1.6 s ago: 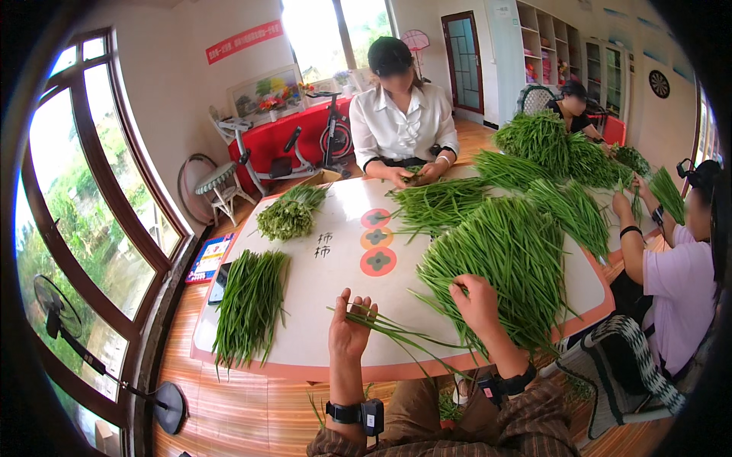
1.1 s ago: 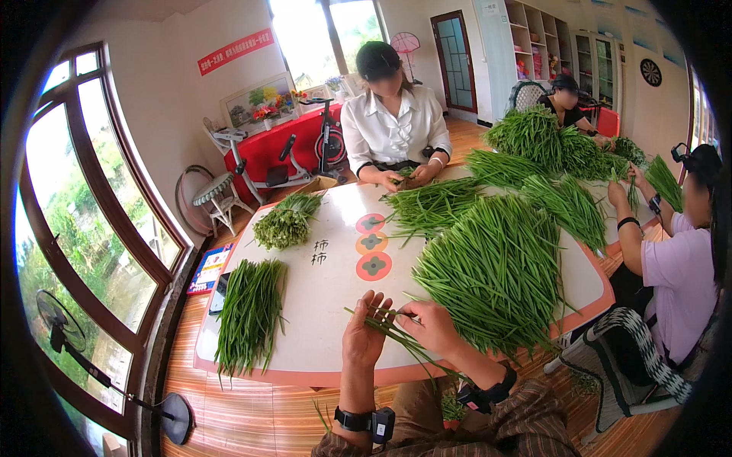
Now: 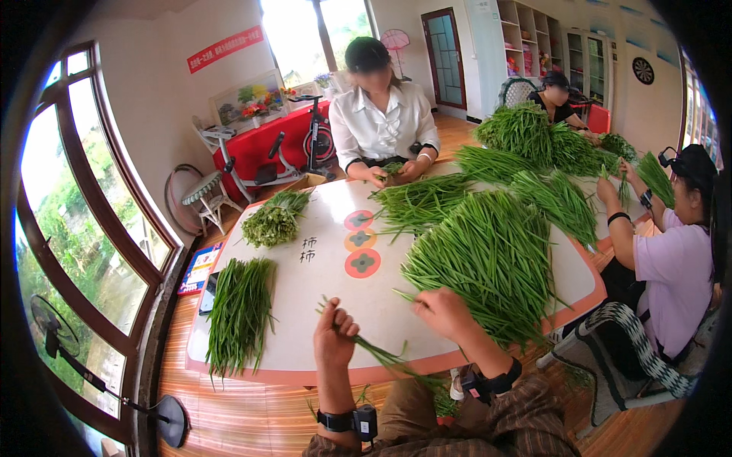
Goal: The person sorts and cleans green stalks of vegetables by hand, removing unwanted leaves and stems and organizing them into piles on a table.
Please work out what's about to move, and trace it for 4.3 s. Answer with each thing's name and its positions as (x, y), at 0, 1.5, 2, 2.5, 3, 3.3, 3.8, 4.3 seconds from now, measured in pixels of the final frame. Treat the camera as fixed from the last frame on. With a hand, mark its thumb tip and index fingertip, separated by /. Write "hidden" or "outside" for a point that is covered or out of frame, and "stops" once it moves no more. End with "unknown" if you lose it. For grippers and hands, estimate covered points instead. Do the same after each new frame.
thick bunch of green stalks: (368, 346) (371, 340) (387, 354) (405, 345) (406, 347) (406, 348) (407, 349) (403, 354)
left hand: (326, 305)/(335, 302) (331, 305)/(343, 305) (359, 305)/(367, 297) (384, 301)/(392, 296) (389, 304)/(397, 300) (388, 304)/(395, 299) (385, 302)/(393, 296) (394, 303)/(405, 298)
right hand: (416, 304)/(421, 303) (445, 288)/(451, 287) (438, 291)/(441, 288) (422, 313)/(423, 304) (410, 312)/(413, 310) (415, 306)/(416, 302) (406, 312)/(407, 312) (403, 313)/(408, 314)

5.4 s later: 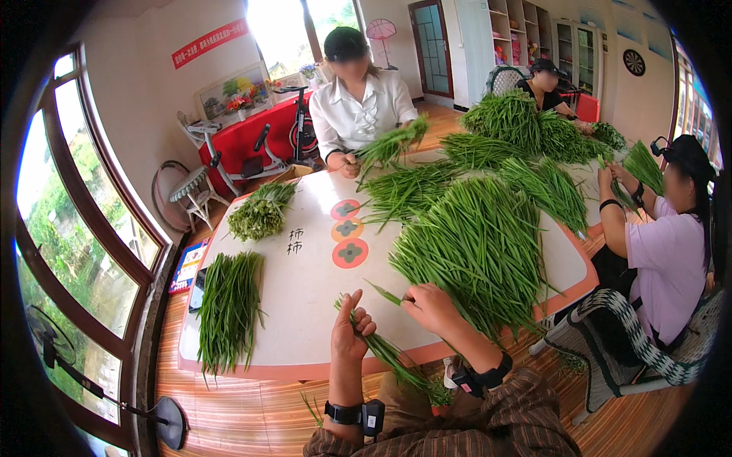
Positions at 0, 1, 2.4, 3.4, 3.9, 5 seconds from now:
thick bunch of green stalks: (381, 346) (395, 343) (399, 342) (393, 345) (398, 339) (376, 338)
left hand: (346, 295)/(360, 292) (378, 295)/(390, 294) (378, 295)/(387, 286) (364, 299)/(371, 290) (374, 291)/(380, 281) (327, 297)/(335, 291)
right hand: (406, 306)/(411, 299) (400, 307)/(398, 309) (410, 302)/(412, 298) (434, 266)/(439, 264) (412, 309)/(413, 304) (436, 261)/(443, 254)

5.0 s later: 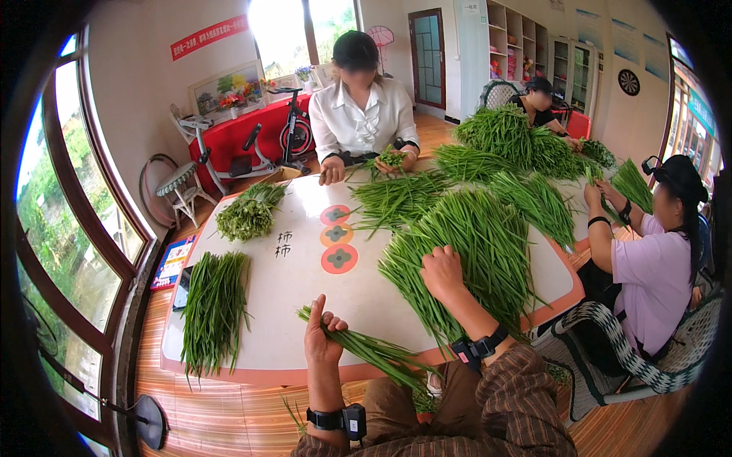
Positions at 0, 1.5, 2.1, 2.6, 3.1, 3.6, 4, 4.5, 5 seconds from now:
thick bunch of green stalks: (361, 345) (351, 337) (186, 320) (199, 301) (211, 306) hidden hidden hidden hidden
left hand: (314, 303)/(322, 297) (302, 295)/(315, 293) (185, 266)/(187, 272) (213, 261)/(207, 263) (213, 248)/(203, 255) (299, 349)/(305, 341) (322, 342)/(331, 336) (344, 334)/(351, 341) (374, 288)/(380, 296)
right hand: (422, 270)/(430, 263) (405, 327)/(400, 319) (415, 330)/(414, 325) (411, 336)/(411, 332) (412, 342)/(412, 336) (444, 315)/(443, 314) (479, 303)/(477, 303) (492, 261)/(490, 266) (476, 218)/(485, 226)

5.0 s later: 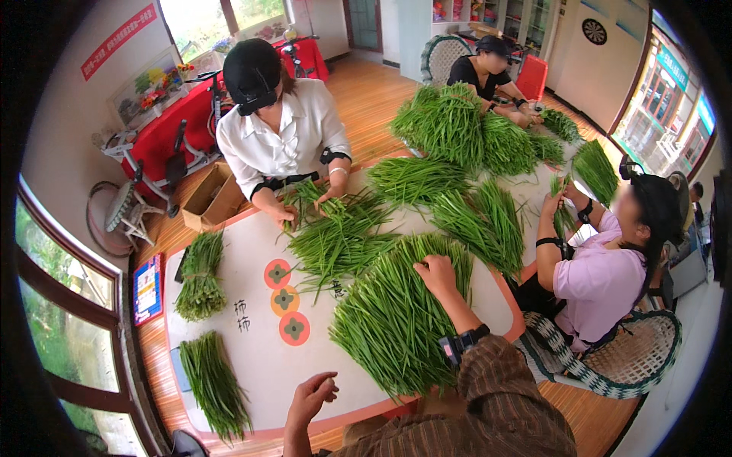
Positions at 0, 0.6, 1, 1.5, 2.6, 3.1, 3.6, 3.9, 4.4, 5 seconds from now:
thin bunch of green stalks: hidden hidden hidden hidden (322, 342) (271, 358) (285, 370) (296, 368) (298, 372) (332, 349)
left hand: (331, 382)/(337, 378) (318, 365)/(324, 361) (327, 361)/(334, 357) (336, 359)/(345, 355) (308, 321)/(325, 322) (242, 326)/(250, 322) (261, 333)/(272, 331) (277, 332)/(287, 331) (284, 337)/(293, 336) (331, 319)/(339, 309)
right hand: (417, 264)/(427, 269) (414, 273)/(422, 280) (417, 269)/(420, 268) (417, 271)/(415, 267) (330, 346)/(330, 350) (389, 308)/(396, 313) (414, 298)/(422, 307) (400, 293)/(408, 286) (391, 287)/(394, 283) (352, 317)/(354, 312)

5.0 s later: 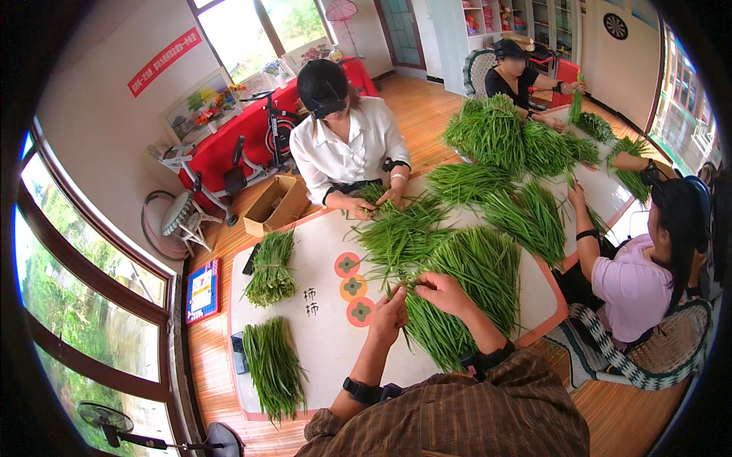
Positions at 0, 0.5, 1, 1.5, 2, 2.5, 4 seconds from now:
thin bunch of green stalks: (399, 319) (393, 316) (391, 312) (392, 328) (392, 334) (399, 340) (383, 343)
left hand: (401, 290)/(407, 284) (387, 288)/(396, 284) (379, 291)/(391, 292) (390, 294)/(395, 298) (406, 300)/(414, 304) (426, 317)/(417, 324) (398, 312)/(404, 312)
right hand: (419, 288)/(420, 286) (404, 299)/(404, 297) (407, 292)/(407, 289) (400, 298)/(404, 292) (417, 295)/(419, 288) (436, 311)/(445, 312) (455, 318)/(461, 318)

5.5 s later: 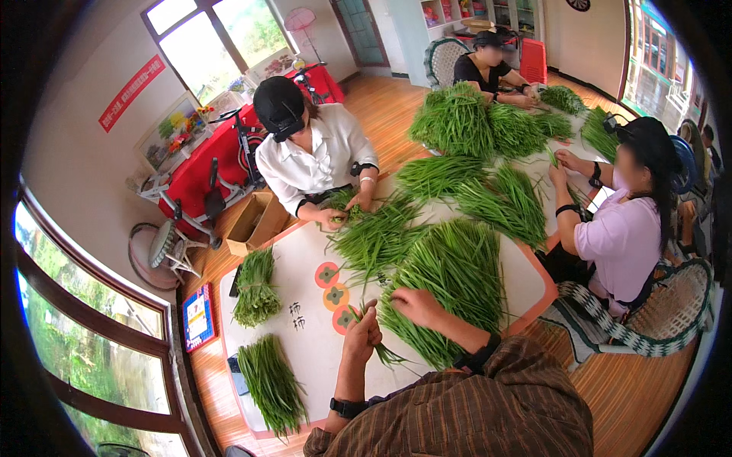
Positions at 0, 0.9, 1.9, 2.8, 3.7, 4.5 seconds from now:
thin bunch of green stalks: (375, 342) (374, 348) (388, 340) (388, 348) (388, 349) (388, 332)
left hand: (371, 309)/(377, 304) (359, 314)/(368, 312) (385, 314)/(397, 318) (390, 313)/(398, 317) (388, 315)/(396, 318) (379, 299)/(386, 299)
right hand: (395, 302)/(396, 297) (421, 290)/(424, 289) (377, 294)/(376, 293) (421, 273)/(426, 279) (442, 278)/(449, 285) (396, 309)/(406, 311)

